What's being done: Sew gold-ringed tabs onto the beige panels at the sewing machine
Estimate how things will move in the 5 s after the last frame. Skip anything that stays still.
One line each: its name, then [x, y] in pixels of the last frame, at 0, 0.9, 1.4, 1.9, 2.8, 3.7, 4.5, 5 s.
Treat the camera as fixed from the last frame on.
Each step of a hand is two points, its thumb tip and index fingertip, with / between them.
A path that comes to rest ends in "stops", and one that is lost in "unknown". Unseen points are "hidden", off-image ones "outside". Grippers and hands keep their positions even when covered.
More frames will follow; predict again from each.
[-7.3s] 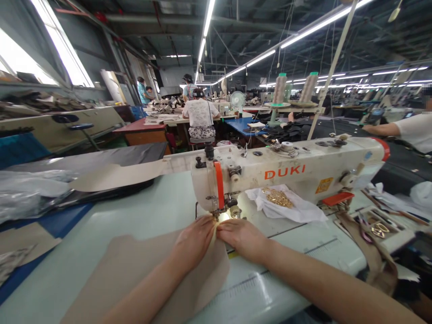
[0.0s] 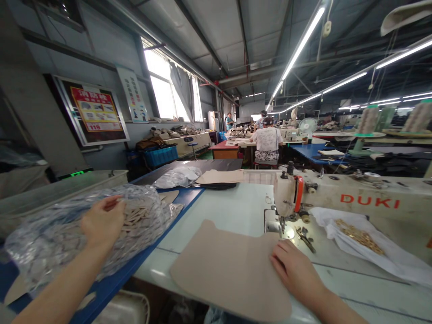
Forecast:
beige fabric panel: [233, 268] [233, 250] stops
small beige fabric tab: [120, 202] [281, 239] [276, 228] [276, 226] [278, 234] [280, 234] [276, 231] [274, 235]
small gold ring: hidden hidden hidden hidden [306, 232] [288, 235] [277, 232] [276, 235]
left hand: [124, 203]/[122, 199] [281, 233]/[282, 236] [278, 232]/[276, 234] [277, 229]/[277, 231] [282, 236]/[280, 237] [281, 235]/[279, 234] [277, 229]/[273, 229] [279, 236]/[275, 236]
right hand: [273, 257]/[274, 264] [287, 239]/[285, 240] [342, 226]/[333, 225] [339, 220]/[334, 223] [313, 235]/[312, 235] [289, 232]/[289, 237] [276, 231]/[278, 232] [276, 234]/[279, 235]

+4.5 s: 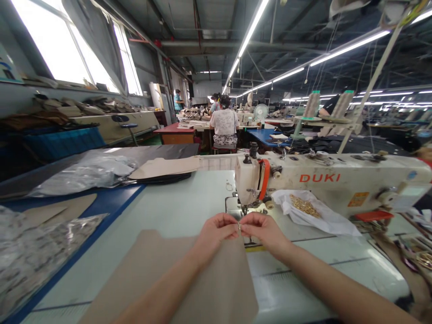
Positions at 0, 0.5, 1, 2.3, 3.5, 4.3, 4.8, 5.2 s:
left hand: [240, 225]/[236, 225] [243, 232]/[238, 232] [232, 237]/[233, 237] [239, 230]/[234, 226] [239, 230]/[238, 233] [236, 233]/[238, 240] stops
right hand: [239, 228]/[241, 227] [239, 232]/[242, 231] [238, 238]/[239, 239] [243, 229]/[242, 232] [247, 231]/[243, 235] [242, 233]/[241, 238] [242, 232]/[244, 238] [257, 251]/[252, 253]

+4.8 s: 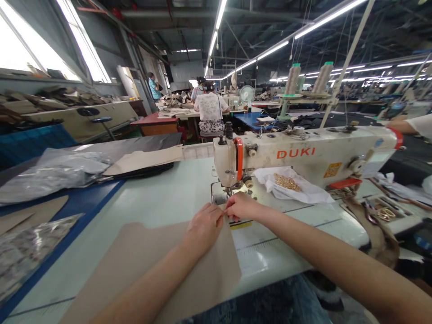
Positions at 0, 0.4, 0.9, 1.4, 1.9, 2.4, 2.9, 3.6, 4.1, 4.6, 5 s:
beige fabric panel: [161, 270] [161, 270] [163, 266] [163, 270] [164, 270] [166, 263] [163, 263] [162, 264] [161, 265] [161, 269] [158, 270]
small beige fabric tab: [224, 211] [224, 210] [224, 217] [225, 219] [224, 221] [225, 217] stops
right hand: [227, 214]/[229, 219] [241, 228]/[236, 231] [228, 234]/[229, 235] [230, 235]/[226, 241] [229, 234]/[222, 243] [228, 234]/[226, 237] [229, 234]/[228, 236] [229, 234]/[228, 236] [229, 234]/[228, 237] [229, 230]/[227, 230] [229, 231]/[228, 230]

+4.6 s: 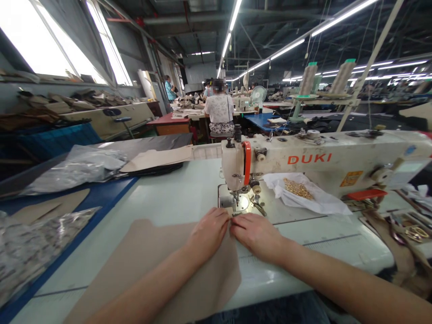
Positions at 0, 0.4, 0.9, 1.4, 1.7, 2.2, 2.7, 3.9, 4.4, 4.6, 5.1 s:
beige fabric panel: [165, 268] [163, 269] [179, 249] [181, 242] stops
small beige fabric tab: [230, 220] [230, 219] [236, 207] [237, 203] [237, 203] [237, 202] [237, 202] [235, 206] stops
left hand: [228, 221]/[232, 225] [228, 222]/[234, 224] [235, 211]/[240, 212] [235, 206]/[240, 206] stops
right hand: [235, 235]/[232, 234] [234, 235]/[233, 234] [240, 223]/[240, 222] [240, 218]/[239, 217] [239, 218]/[238, 217] [239, 218]/[239, 216] [240, 215]/[238, 215] [240, 223]/[238, 221] stops

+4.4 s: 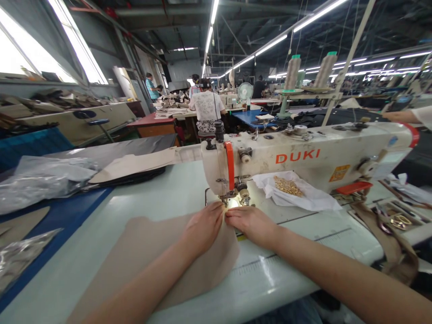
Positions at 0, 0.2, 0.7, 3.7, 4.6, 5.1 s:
beige fabric panel: [163, 261] [164, 261] [164, 263] [120, 165] stops
beige fabric panel: [18, 224] [18, 224] [18, 224] hidden hidden outside
right hand: [230, 227]/[227, 227] [230, 227]/[227, 227] [230, 228]/[227, 226] [226, 239]/[222, 244] stops

